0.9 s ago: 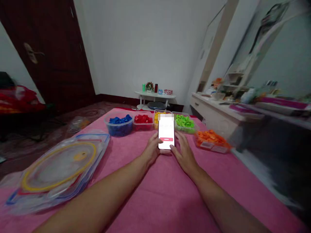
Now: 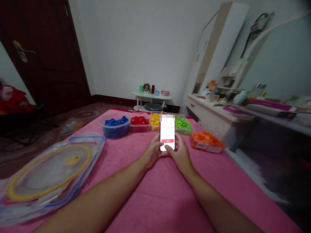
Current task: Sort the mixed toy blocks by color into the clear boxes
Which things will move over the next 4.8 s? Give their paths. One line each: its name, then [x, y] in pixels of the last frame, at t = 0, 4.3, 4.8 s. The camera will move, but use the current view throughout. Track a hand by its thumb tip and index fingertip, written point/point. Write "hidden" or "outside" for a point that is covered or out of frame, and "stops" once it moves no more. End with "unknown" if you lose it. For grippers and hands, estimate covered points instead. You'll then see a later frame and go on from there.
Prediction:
left hand: [165, 144]/[167, 131] [171, 159]/[179, 150] [169, 141]/[175, 125]

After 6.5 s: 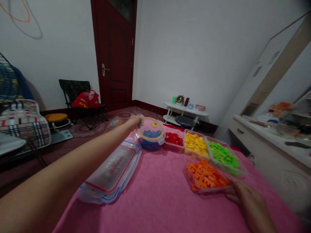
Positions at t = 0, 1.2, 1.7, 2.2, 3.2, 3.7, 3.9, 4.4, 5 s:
clear box of orange blocks: [207, 177] [205, 175] [205, 177] [216, 181] stops
round yellow-rimmed lid: [151, 128] [154, 132] [154, 132] [153, 132] [145, 125] stops
round clear tub of blue blocks: [152, 140] [152, 140] [152, 140] [152, 140] [145, 133] stops
clear box of red blocks: [174, 140] [174, 140] [174, 140] [174, 140] [173, 138] [164, 162] [163, 166] [163, 167] [163, 170]
rectangular red-rimmed lid: [112, 167] [112, 167] [114, 165] [109, 170] [109, 170] [115, 162] [115, 162] [113, 163] [167, 161]
left hand: [144, 119]/[144, 122] [144, 147]/[148, 139] [111, 193]/[125, 182] [146, 134]/[141, 128] [140, 123]/[136, 121] [133, 189]/[125, 171] [133, 186]/[124, 173] [115, 170]/[116, 168] [150, 159]/[146, 166]
right hand: [232, 180]/[230, 180] [239, 178]/[233, 177] [229, 178]/[228, 176] [249, 177]/[248, 175] [174, 149]/[173, 146] [163, 180]/[157, 180] [164, 188]/[156, 188] [167, 189]/[158, 181] [184, 163]/[184, 151]

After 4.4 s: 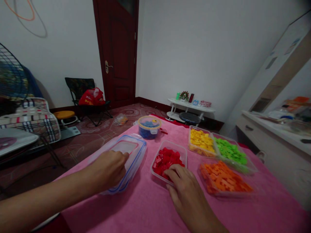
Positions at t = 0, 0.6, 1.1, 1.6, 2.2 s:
rectangular red-rimmed lid: [119, 157] [173, 157] [170, 161] stops
left hand: [122, 164]/[122, 163] [156, 154]/[152, 160] [161, 156]/[151, 163] [160, 160]/[144, 170] [114, 144]/[109, 143]
right hand: [173, 183]/[164, 176] [192, 158]/[191, 147] [184, 162]/[185, 157] [181, 166]/[182, 163] [179, 190]/[181, 161]

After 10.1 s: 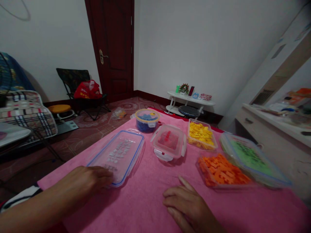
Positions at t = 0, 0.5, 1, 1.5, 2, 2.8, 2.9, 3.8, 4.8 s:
plain clear plastic lid: [119, 155] [116, 158] [117, 135] [233, 180] [239, 178] [234, 176] [243, 178] [240, 184] [242, 175]
right hand: [171, 211]/[163, 212] [169, 213]/[162, 216] [171, 214]/[162, 212] [266, 158]/[229, 152] [255, 163]/[255, 156] [256, 174]/[252, 168] unknown

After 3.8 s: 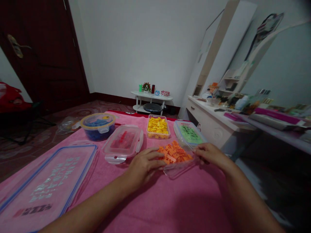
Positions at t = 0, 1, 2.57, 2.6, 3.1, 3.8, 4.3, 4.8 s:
clear box of orange blocks: [174, 156] [174, 156] [174, 156] [174, 156] [178, 156] [172, 162] stops
plain clear plastic lid: [177, 159] [175, 152] [172, 159] [172, 159] [178, 151] [173, 157] [173, 160] [179, 142]
left hand: [161, 168]/[167, 165] [159, 150]/[156, 161] [153, 159]/[150, 163] [153, 159]/[150, 162] [164, 156]/[156, 161] [159, 160]/[153, 163] [157, 156]/[153, 168] [155, 152]/[154, 156]

